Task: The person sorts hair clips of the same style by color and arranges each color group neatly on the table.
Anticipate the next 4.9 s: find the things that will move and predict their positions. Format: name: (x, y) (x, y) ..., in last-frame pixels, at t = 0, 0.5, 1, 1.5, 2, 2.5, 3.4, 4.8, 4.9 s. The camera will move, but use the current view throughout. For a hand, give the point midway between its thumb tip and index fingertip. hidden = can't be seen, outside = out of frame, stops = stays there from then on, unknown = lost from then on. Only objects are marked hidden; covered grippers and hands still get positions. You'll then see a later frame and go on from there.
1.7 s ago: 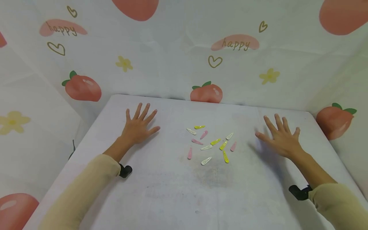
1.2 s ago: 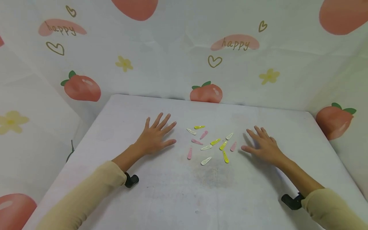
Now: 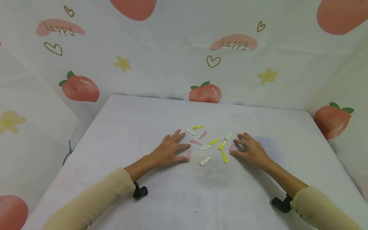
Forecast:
pink hair clip: (189, 153) (189, 154) (180, 150) (160, 140) (157, 137) stops
pink hair clip: (232, 146) (232, 146) (232, 146) (232, 147) (232, 147) (232, 145) (178, 134) (163, 138) (163, 138)
left hand: (188, 154) (189, 155) (179, 151) (159, 141) (155, 138) stops
right hand: (232, 148) (231, 147) (231, 147) (231, 147) (232, 147) (230, 146) (176, 134) (176, 140) (183, 141)

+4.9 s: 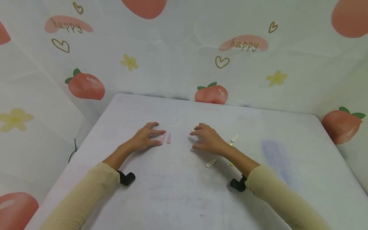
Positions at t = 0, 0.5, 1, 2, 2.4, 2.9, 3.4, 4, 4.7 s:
pink hair clip: (202, 143) (202, 143) (201, 144) (201, 145) (192, 141) (177, 138) stops
right hand: (190, 142) (206, 147) (204, 144) (199, 145) (190, 142) (174, 139) (172, 139) (180, 135) (207, 139)

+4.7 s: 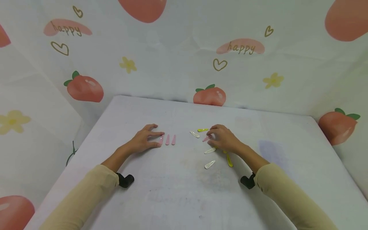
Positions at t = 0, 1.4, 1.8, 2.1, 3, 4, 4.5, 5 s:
pink hair clip: (206, 139) (205, 138) (204, 138) (202, 138) (180, 140) stops
right hand: (206, 140) (205, 140) (202, 140) (199, 139) (177, 142) (206, 141) (226, 161) (227, 162)

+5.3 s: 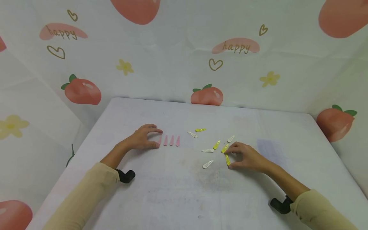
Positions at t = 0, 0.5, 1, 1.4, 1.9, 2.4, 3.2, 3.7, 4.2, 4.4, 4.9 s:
yellow hair clip: (200, 130) (200, 130) (201, 130) (200, 130) (201, 130) (200, 130) (175, 131) (157, 152) (155, 154) stops
yellow hair clip: (227, 160) (228, 160) (228, 160) (228, 160) (228, 160) (228, 160) (227, 161) (227, 160) (227, 161) (223, 158) (183, 154)
left hand: (158, 139) (181, 131) (196, 133) (198, 132) (201, 130) (200, 130) (174, 130) (156, 153) (153, 156) stops
right hand: (225, 163) (225, 162) (226, 162) (226, 163) (226, 163) (226, 163) (225, 163) (225, 163) (224, 163) (220, 161) (180, 156)

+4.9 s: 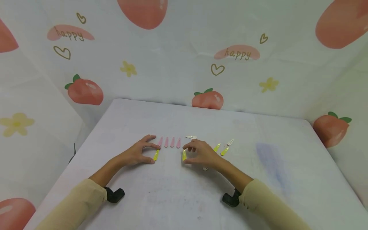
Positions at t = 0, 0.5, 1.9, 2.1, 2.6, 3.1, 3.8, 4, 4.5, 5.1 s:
yellow hair clip: (184, 155) (165, 155) stops
yellow hair clip: (225, 151) (225, 151) (225, 151) (225, 151) (225, 151) (224, 151) (208, 150) (198, 151) (177, 155) (171, 156)
right hand: (181, 157) (162, 157) (178, 152) (200, 151) (226, 155) (223, 154) (206, 153) (196, 154) (175, 157) (168, 158)

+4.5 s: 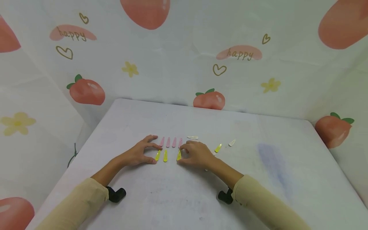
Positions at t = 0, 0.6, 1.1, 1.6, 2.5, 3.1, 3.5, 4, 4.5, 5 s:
yellow hair clip: (218, 148) (218, 148) (218, 148) (218, 147) (212, 146) (187, 152) (180, 154) stops
right hand: (177, 158) (170, 158) (192, 148) (217, 147) (209, 145) (184, 150) (176, 153) (175, 157) (195, 145) (231, 143)

